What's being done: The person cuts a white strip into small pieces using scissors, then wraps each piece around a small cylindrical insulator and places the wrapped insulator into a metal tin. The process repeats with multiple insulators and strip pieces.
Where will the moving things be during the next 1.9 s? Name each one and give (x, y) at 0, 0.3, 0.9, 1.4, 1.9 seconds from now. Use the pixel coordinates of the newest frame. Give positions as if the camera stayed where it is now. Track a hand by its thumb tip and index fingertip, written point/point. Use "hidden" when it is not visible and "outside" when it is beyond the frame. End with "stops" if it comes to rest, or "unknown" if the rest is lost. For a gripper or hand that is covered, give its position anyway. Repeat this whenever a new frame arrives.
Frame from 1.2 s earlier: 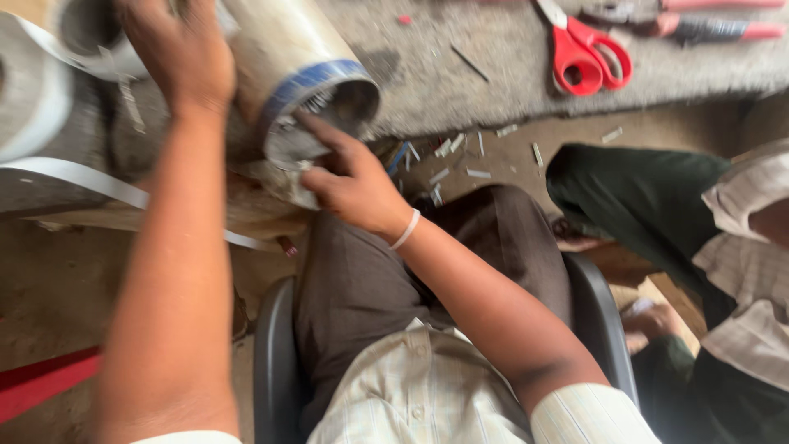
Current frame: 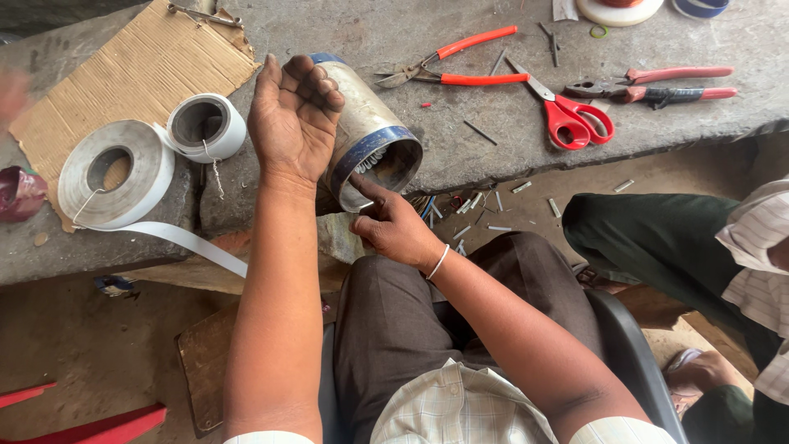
left hand: (264, 58)/(305, 65) (230, 110)/(271, 113) (337, 287)/(317, 260) (376, 309)/(377, 291) (428, 330)/(417, 292)
right hand: (357, 223)/(351, 172) (404, 258)/(392, 231) (504, 269)/(500, 255) (473, 287)/(467, 276) (446, 327)/(436, 324)

